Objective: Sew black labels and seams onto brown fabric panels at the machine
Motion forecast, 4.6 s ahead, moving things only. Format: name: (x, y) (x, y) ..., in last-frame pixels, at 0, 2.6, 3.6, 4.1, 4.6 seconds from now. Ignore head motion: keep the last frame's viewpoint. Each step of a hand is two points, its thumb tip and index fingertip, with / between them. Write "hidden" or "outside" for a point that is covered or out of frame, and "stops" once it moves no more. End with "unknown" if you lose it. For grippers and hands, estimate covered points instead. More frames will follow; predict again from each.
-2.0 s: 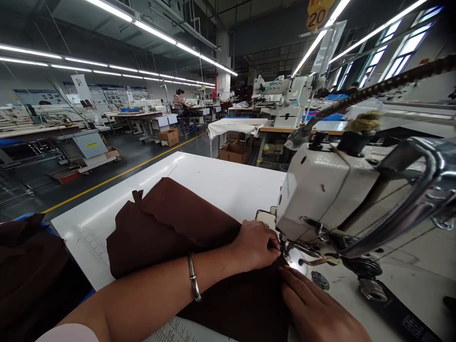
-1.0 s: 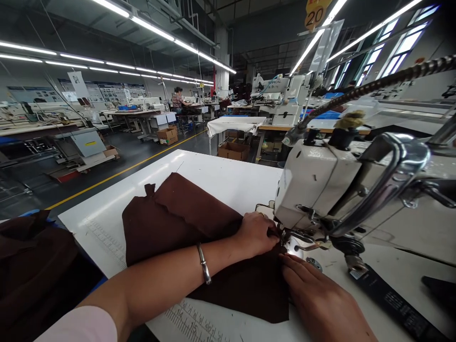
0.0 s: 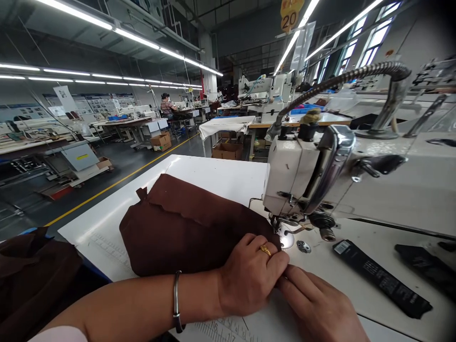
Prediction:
brown fabric panel: (199, 231) (205, 213) (206, 210) (206, 208) (204, 206)
left hand: (272, 273)/(281, 266) (268, 255)/(271, 251) (275, 247)/(273, 253) (264, 255)/(272, 262) (266, 244)/(275, 251)

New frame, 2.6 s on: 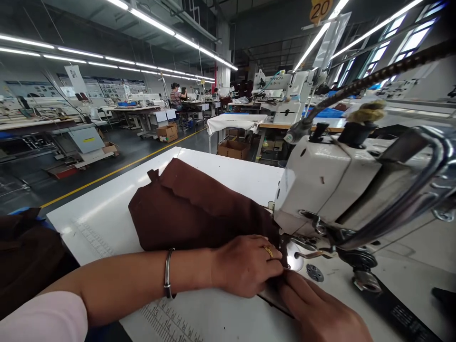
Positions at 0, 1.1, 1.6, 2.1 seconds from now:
left hand: (272, 278)/(275, 273) (281, 272)/(277, 277) (267, 278)/(275, 286) (270, 265)/(279, 274)

